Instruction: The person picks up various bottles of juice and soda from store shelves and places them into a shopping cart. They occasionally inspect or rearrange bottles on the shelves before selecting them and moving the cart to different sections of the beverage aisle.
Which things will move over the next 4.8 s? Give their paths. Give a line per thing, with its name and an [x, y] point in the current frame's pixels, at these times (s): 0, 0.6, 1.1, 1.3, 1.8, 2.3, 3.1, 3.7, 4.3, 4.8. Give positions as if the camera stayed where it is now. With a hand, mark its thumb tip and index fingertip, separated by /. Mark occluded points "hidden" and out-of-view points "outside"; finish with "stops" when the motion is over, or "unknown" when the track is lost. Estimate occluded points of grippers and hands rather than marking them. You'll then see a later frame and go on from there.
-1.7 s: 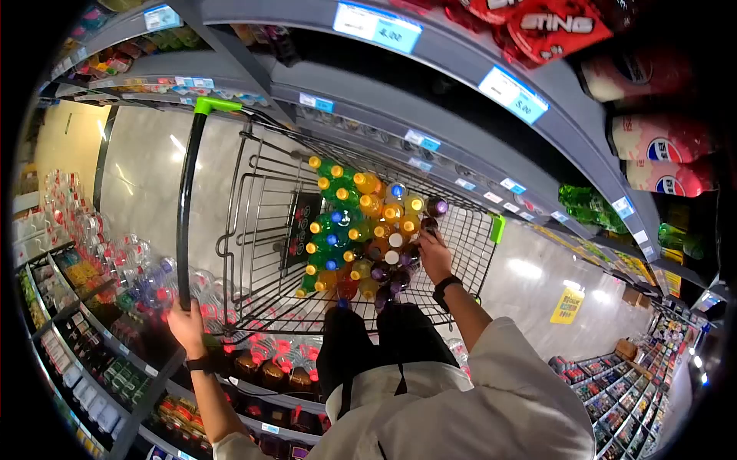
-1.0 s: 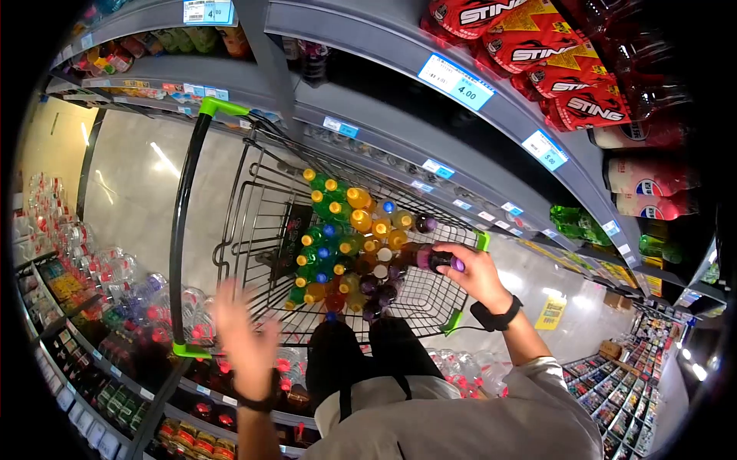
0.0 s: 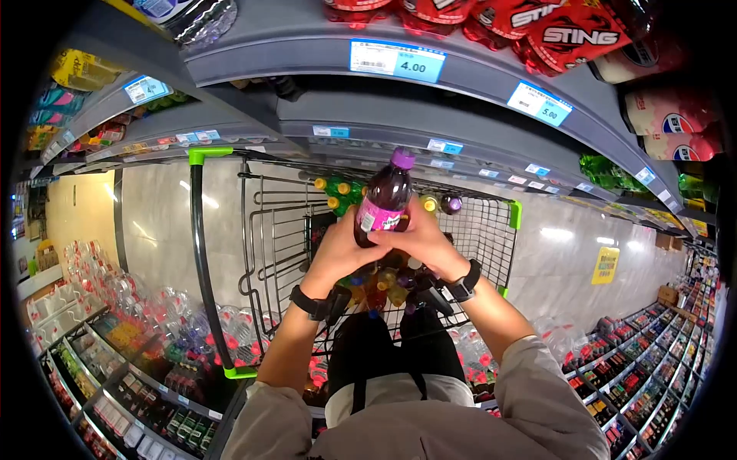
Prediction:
purple grape soda bottle: [385, 202] [326, 99] [309, 88] stops
purple grape soda bottle: [284, 87] [284, 87] [284, 87] [284, 87] [277, 75] [275, 76] [269, 94] stops
purple grape soda bottle: [441, 255] [441, 255] [441, 255] [441, 255] [441, 255] [441, 255] [441, 255] [431, 262] [459, 253] [411, 147]
left hand: [388, 242]/[374, 209] [320, 120]/[304, 86] [313, 124]/[297, 94] [307, 124]/[293, 93] [279, 89]/[258, 70] [290, 103]/[261, 89] [296, 131]/[266, 110] [415, 265]/[416, 257] [452, 282]/[448, 255] [396, 188]/[370, 141]
right hand: [372, 231]/[377, 192] [310, 121]/[317, 97] [297, 110]/[311, 87] [299, 113]/[310, 86] [344, 45]/[328, 47] [330, 71]/[331, 43] [330, 67]/[320, 65] [431, 266]/[433, 240] [479, 248]/[471, 231] [378, 179]/[394, 147]

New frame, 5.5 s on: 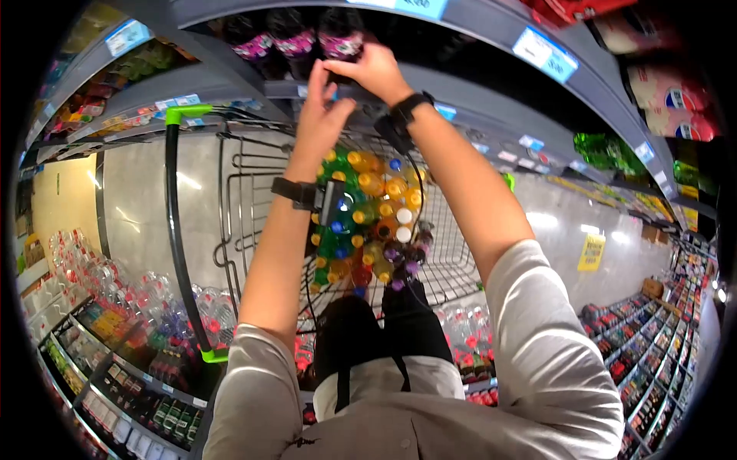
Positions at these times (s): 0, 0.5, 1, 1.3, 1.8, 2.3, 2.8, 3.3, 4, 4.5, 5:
purple grape soda bottle: [413, 258] [413, 258] [417, 254] [415, 253] [448, 222] [431, 93] [390, 50] [384, 50] stops
purple grape soda bottle: [442, 174] [442, 174] [442, 174] [442, 174] [442, 174] [442, 174] [442, 174] [442, 174] [472, 190] [479, 156] [452, 62]
left hand: [351, 97]/[317, 60] [365, 186]/[378, 169] [414, 266]/[407, 256] [418, 269]/[409, 265] [427, 261]/[421, 225] [399, 137]/[379, 88] [390, 103]/[359, 63] [402, 187]/[403, 169] [447, 207]/[441, 172] [449, 177]/[435, 133] [428, 117]/[406, 70]
right hand: [323, 62]/[341, 48] [381, 95]/[392, 72] [422, 255]/[412, 236] [421, 261]/[412, 239] [450, 229]/[442, 208] [396, 125]/[403, 92] [375, 72]/[382, 48] [441, 114]/[438, 110] [490, 189]/[494, 176] [478, 159]/[496, 125] [425, 74]/[439, 64]

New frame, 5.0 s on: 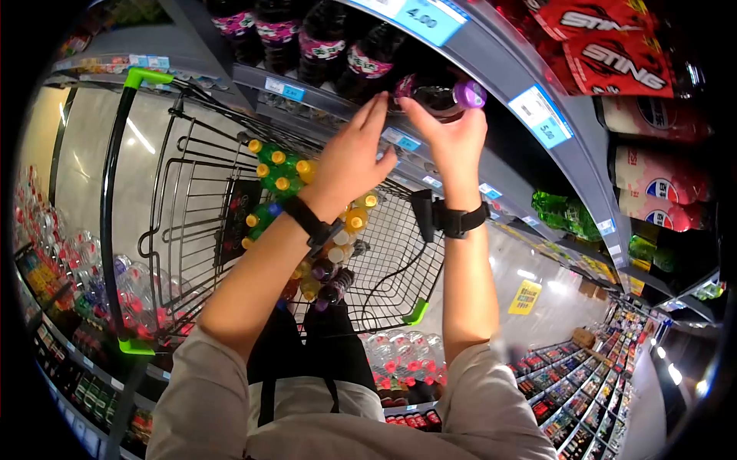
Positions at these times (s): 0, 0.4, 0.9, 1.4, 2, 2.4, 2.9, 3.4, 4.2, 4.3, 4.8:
purple grape soda bottle: [435, 94] [422, 80] [410, 88] stops
purple grape soda bottle: [329, 296] [329, 296] [329, 296] [352, 290] [423, 239] [464, 135] [453, 102] [447, 109] stops
purple grape soda bottle: [322, 270] [322, 270] [322, 270] [322, 270] hidden hidden hidden hidden [339, 271] [351, 271] [460, 220]
left hand: [392, 146]/[383, 91] [386, 144]/[377, 93] [326, 263]/[325, 258] [345, 294]/[340, 287] [394, 244]/[392, 217] [425, 180]/[417, 121] [423, 167]/[416, 108] [330, 256]/[325, 243] [345, 259]/[332, 251] [347, 251]/[337, 233] [426, 243]/[426, 208]
right hand: [402, 101]/[420, 93] [400, 77]/[421, 50] [373, 229]/[369, 219] [354, 299]/[348, 275] [390, 267]/[391, 232] [421, 137]/[437, 119] [420, 114]/[436, 100] [398, 212]/[397, 202] [340, 295]/[335, 258] [351, 289]/[342, 260] [440, 235]/[443, 211]

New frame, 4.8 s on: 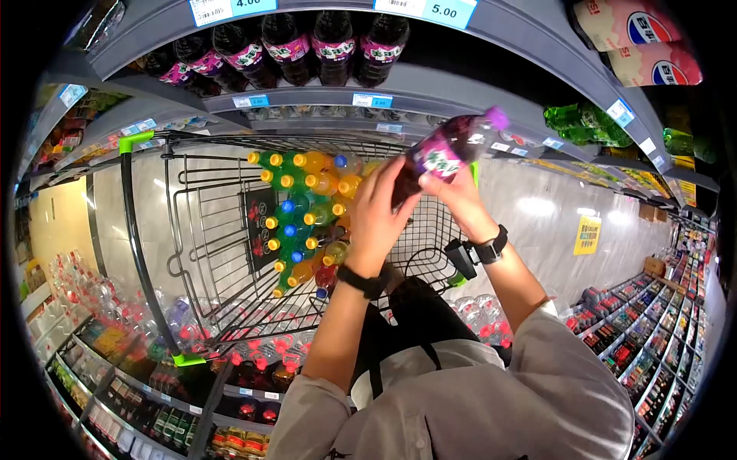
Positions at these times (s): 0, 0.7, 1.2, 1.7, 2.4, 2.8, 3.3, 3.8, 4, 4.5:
shopping cart with green corners: [299, 230] [299, 230] [299, 230] [291, 219] [269, 243] [240, 237] [199, 237] [196, 223] [186, 237] [186, 237]
purple grape soda bottle: [442, 154] [431, 57] [428, 55] hidden hidden hidden hidden hidden hidden hidden
white-capped yellow juice bottle: [366, 232] [366, 232] [366, 232] [366, 232] [366, 232] [366, 232] [291, 249] [276, 255] [263, 265] [204, 197]
left hand: [417, 190]/[399, 153] [422, 123]/[403, 72] [203, 286]/[174, 268] [171, 331]/[169, 337] [153, 343]/[153, 346] [125, 325]/[127, 330] [105, 310]/[105, 315] [100, 304]/[97, 304] [102, 291]/[82, 278] [131, 238]/[146, 214]
right hand: [420, 175]/[420, 151] [410, 73]/[417, 67] [428, 101]/[444, 78] [394, 309]/[389, 293] [349, 316]/[351, 304] [303, 331]/[303, 308] [252, 267]/[248, 246] [232, 266]/[236, 250] [216, 269]/[220, 257] [129, 169]/[142, 180]

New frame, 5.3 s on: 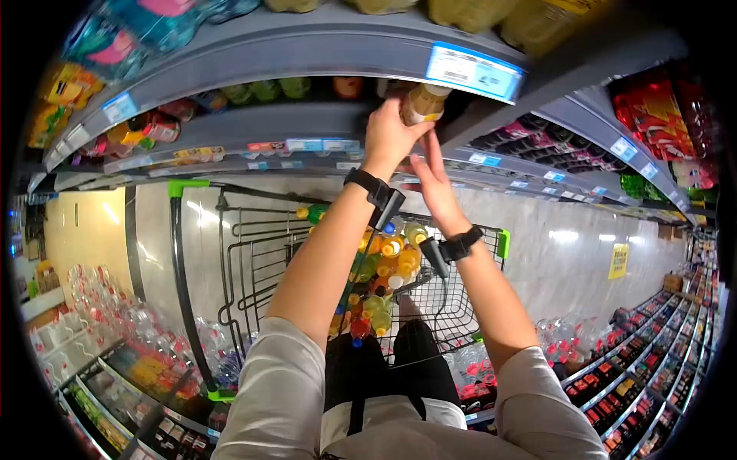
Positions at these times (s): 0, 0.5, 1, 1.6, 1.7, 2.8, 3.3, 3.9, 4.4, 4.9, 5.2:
white-capped yellow juice bottle: [424, 106] [436, 104] [441, 111] stops
white-capped yellow juice bottle: [395, 282] [395, 282] [400, 282] [407, 295] [402, 297] [397, 102] [410, 110] stops
orange juice bottle with yellow cap: [409, 260] [409, 260] [409, 260] [409, 260] [409, 260] [409, 260] [409, 260] [408, 259] [401, 260] [343, 107] [364, 95]
left hand: [431, 120]/[409, 94] [436, 126]/[425, 102] [402, 277]/[401, 271] [408, 301]/[409, 282] [400, 296]/[403, 278] [412, 118]/[396, 93] [423, 126]/[412, 92] [399, 290]/[400, 284] [408, 290]/[402, 266] [367, 131]/[336, 102] [376, 117]/[347, 98]
right hand: [413, 154]/[428, 127] [436, 239]/[429, 232] [407, 293]/[412, 268] [414, 301]/[417, 276] [413, 311]/[413, 287] [395, 161]/[414, 120] [430, 238]/[424, 230] [399, 271]/[402, 263] [402, 227]/[408, 232] [368, 190]/[376, 150] [362, 165]/[367, 128]

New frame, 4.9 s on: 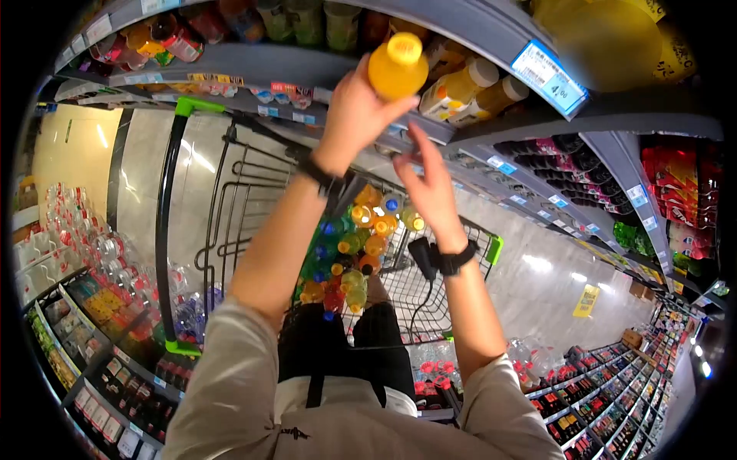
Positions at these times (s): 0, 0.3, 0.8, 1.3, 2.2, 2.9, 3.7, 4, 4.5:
shopping cart with green corners: [328, 244] [328, 244] [328, 244] [328, 244] [328, 244] [328, 244] [328, 244] [328, 244] [285, 213]
orange juice bottle with yellow cap: [397, 69] [417, 66] [416, 78] [424, 69] stops
pale green juice bottle with yellow cap: [411, 217] [411, 217] [411, 217] [410, 221] [323, 120] [335, 40] [300, 47] stops
pale green juice bottle with yellow cap: [356, 298] [356, 298] [356, 298] [356, 298] [356, 298] [356, 298] [356, 298] [346, 291] [328, 279]
left hand: [414, 99]/[391, 62] [421, 90]/[397, 63] [425, 91]/[399, 68] [415, 101]/[393, 67] [340, 167]/[315, 139] [338, 70]/[322, 51] [181, 262]/[154, 235] [171, 255]/[142, 230] [142, 244]/[112, 211]
right hand: [396, 158]/[414, 122] [391, 133]/[405, 99] [423, 237]/[433, 217] [405, 222]/[411, 208] [316, 166]/[330, 131] [342, 84]/[350, 72] [369, 248]/[379, 258] [346, 305]/[342, 289] [331, 290]/[329, 281]

